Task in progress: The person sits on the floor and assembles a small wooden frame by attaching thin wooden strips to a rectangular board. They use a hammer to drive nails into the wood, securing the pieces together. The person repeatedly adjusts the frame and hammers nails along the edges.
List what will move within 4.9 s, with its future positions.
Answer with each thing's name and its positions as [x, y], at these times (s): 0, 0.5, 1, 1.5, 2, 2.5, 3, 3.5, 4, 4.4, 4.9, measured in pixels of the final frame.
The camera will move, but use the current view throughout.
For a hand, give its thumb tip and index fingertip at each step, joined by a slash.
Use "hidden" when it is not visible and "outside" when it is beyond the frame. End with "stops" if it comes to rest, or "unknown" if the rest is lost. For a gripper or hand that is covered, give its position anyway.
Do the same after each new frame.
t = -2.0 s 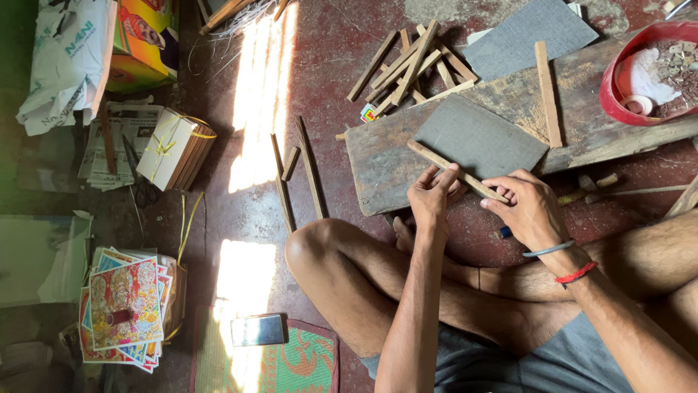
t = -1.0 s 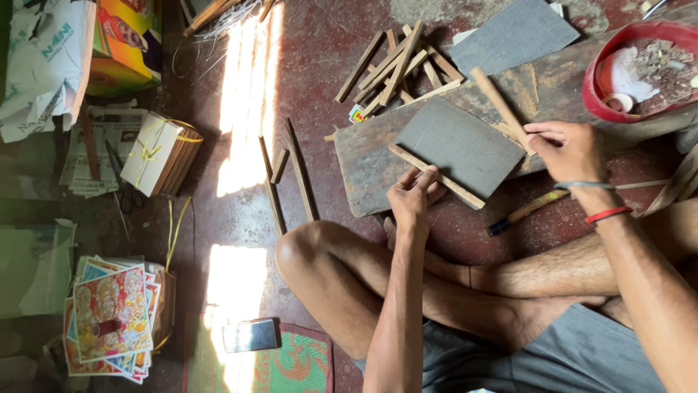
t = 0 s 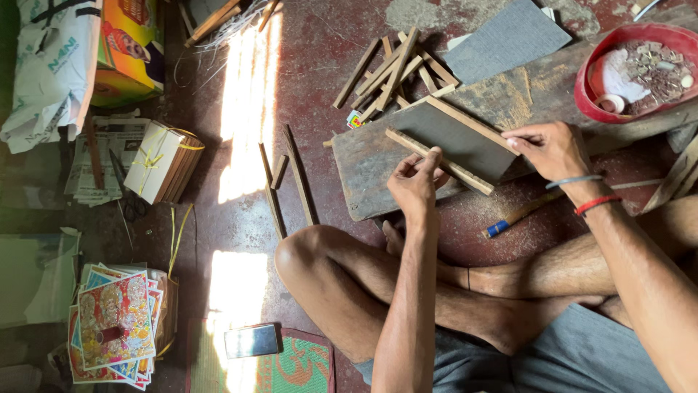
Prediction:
thin wooden strip: [440, 162] [435, 165] [429, 177] [426, 177] [427, 175] [427, 169] [427, 184] [429, 189] [415, 187] [416, 197] [404, 178]
thin wooden strip: [472, 124] [473, 121] [472, 122] [468, 121] [427, 167] [429, 162] [430, 179] [433, 184] [522, 95] [525, 101] [525, 101]
left hand: [434, 151]/[428, 153] [429, 160]/[425, 159] [423, 172]/[422, 167] [421, 171]/[421, 167] [423, 172]/[415, 167] [421, 171]/[408, 170] [412, 165]/[371, 151] [403, 163]/[384, 154] [390, 164]/[379, 158] [390, 169]/[382, 166] [373, 178]/[355, 179]
right hand: [511, 142]/[508, 134] [514, 144]/[508, 133] [508, 146]/[502, 135] [505, 145]/[505, 136] [458, 192]/[457, 183] [454, 198]/[455, 177] [458, 219]/[458, 192] [473, 222]/[468, 197] [549, 129]/[547, 120] [486, 185]/[514, 176] [503, 170]/[506, 164]

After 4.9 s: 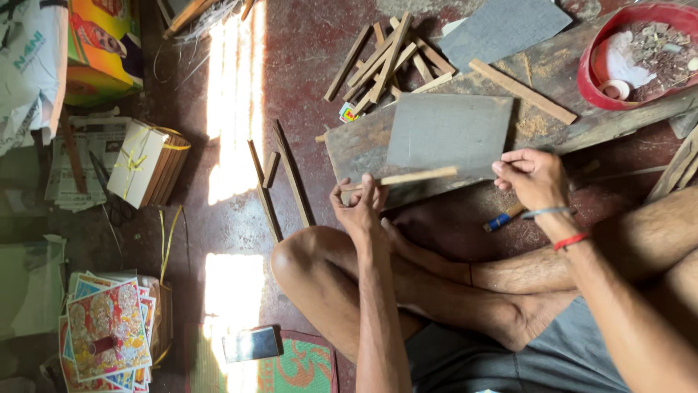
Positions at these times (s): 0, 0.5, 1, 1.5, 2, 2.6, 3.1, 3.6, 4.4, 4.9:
rectangular board, grey on one side and white on the other: [449, 136] [441, 139] [441, 139] [438, 152] [464, 157] [432, 147] [445, 137] [504, 113] [456, 153] [459, 145]
thin wooden strip: [399, 179] [436, 172] [448, 173] [454, 184] [466, 160] [443, 170] [429, 176] [411, 185] [383, 200] [386, 197]
left hand: [367, 180]/[348, 181] [407, 173]/[385, 176] [442, 197]/[434, 159] [430, 212]/[436, 177] [415, 182]/[433, 144] [425, 187]/[428, 182] [407, 181]/[404, 177] [384, 191]/[386, 187] [401, 164]/[397, 166] [404, 165]/[400, 165]
right hand: [500, 167]/[503, 160] [503, 167]/[499, 146] [503, 166]/[500, 159] [496, 183]/[492, 165] [517, 158]/[510, 134] [472, 194]/[473, 176] [488, 162]/[483, 161] [498, 171]/[489, 166] [470, 196]/[476, 157] [461, 185]/[469, 141]

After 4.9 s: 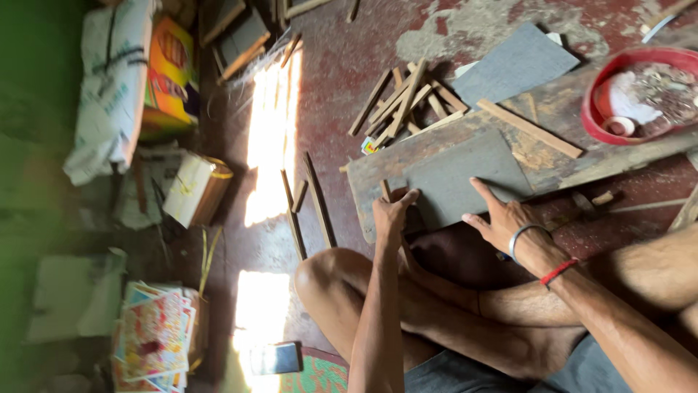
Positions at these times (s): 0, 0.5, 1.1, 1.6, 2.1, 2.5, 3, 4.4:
rectangular board, grey on one side and white on the other: [467, 179] [462, 179] [471, 183] [459, 183] [456, 179] [466, 186] [454, 178] [454, 164]
thin wooden strip: [395, 224] [397, 225] [398, 235] [393, 229] [386, 226] [416, 246] [404, 238] [466, 185]
left hand: [413, 195]/[410, 194] [413, 197]/[410, 194] [417, 201]/[414, 201] [410, 196]/[405, 196] [411, 192]/[405, 190] [447, 242]/[453, 225] [427, 221]/[432, 210] [384, 196]/[381, 192]
right hand: [466, 218]/[475, 176] [462, 210]/[472, 173] [470, 217]/[481, 179] [464, 215]/[478, 173] [480, 200]/[500, 152] [502, 223]/[488, 175] [506, 184]/[504, 166] [517, 194]/[509, 185]

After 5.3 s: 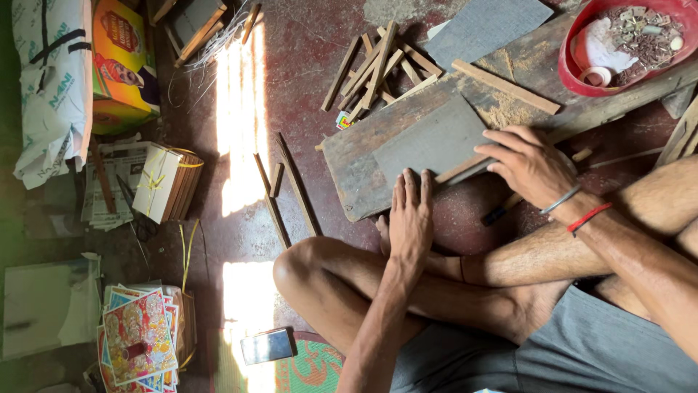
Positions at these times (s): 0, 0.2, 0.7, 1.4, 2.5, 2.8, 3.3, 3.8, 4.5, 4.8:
rectangular board, grey on one side and white on the other: [433, 147] [445, 142] [471, 160] [460, 122] [463, 123] [462, 118] [460, 107] [480, 100] [443, 118] [443, 110]
thin wooden strip: [450, 175] [448, 152] [415, 178] [410, 164] [417, 167] [423, 165] [425, 164] [439, 164] stops
left hand: [415, 208]/[421, 169] [401, 180]/[409, 153] [420, 176]/[415, 169] [446, 164]/[434, 168] [441, 169]/[443, 171] [426, 184]/[420, 180] [396, 173]/[400, 158] [401, 174]/[402, 166] [415, 203]/[405, 176] [433, 203]/[424, 172]
right hand: [490, 173]/[479, 149] [488, 144]/[485, 125] [469, 113]/[469, 95] [491, 162]/[532, 131] [479, 165]/[478, 152] [480, 160]/[481, 143] [484, 151]/[483, 131] [511, 129]/[510, 118] [490, 130]/[491, 123] [492, 128]/[493, 120]

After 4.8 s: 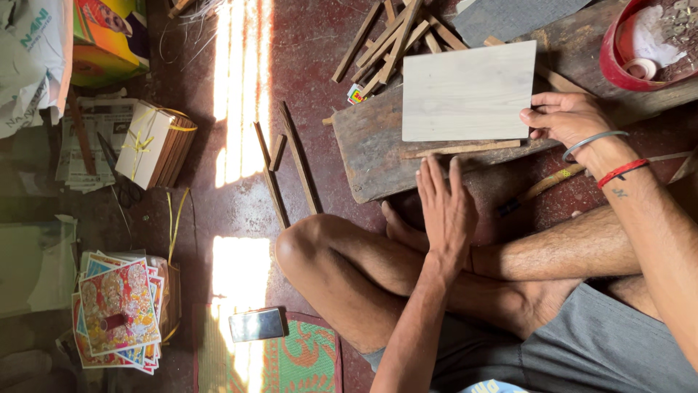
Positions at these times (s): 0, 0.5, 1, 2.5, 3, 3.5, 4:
left hand: [454, 192]/[449, 158] [474, 188]/[476, 139] [475, 183]/[478, 136] [467, 191]/[466, 141] [468, 184]/[474, 133] [464, 186]/[476, 134] [463, 188]/[488, 132]

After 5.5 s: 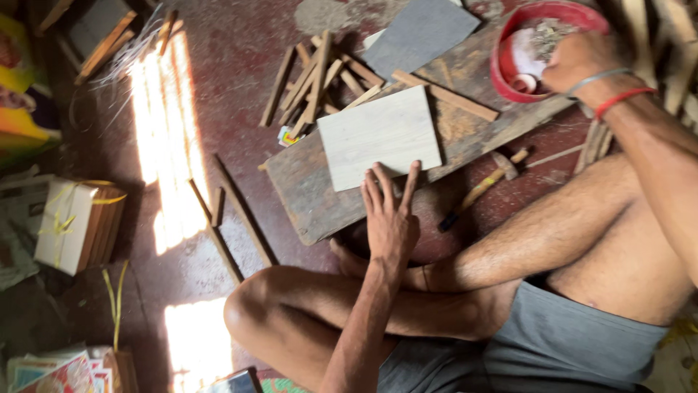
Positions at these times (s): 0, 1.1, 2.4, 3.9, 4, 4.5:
left hand: [397, 217]/[413, 162] [404, 209]/[415, 161] [419, 183]/[428, 163] [424, 183]/[427, 161] stops
right hand: [552, 76]/[553, 73] [439, 157]/[436, 151] [454, 157]/[452, 147] [445, 165]/[443, 156] [445, 165]/[443, 156] [464, 149]/[462, 143]

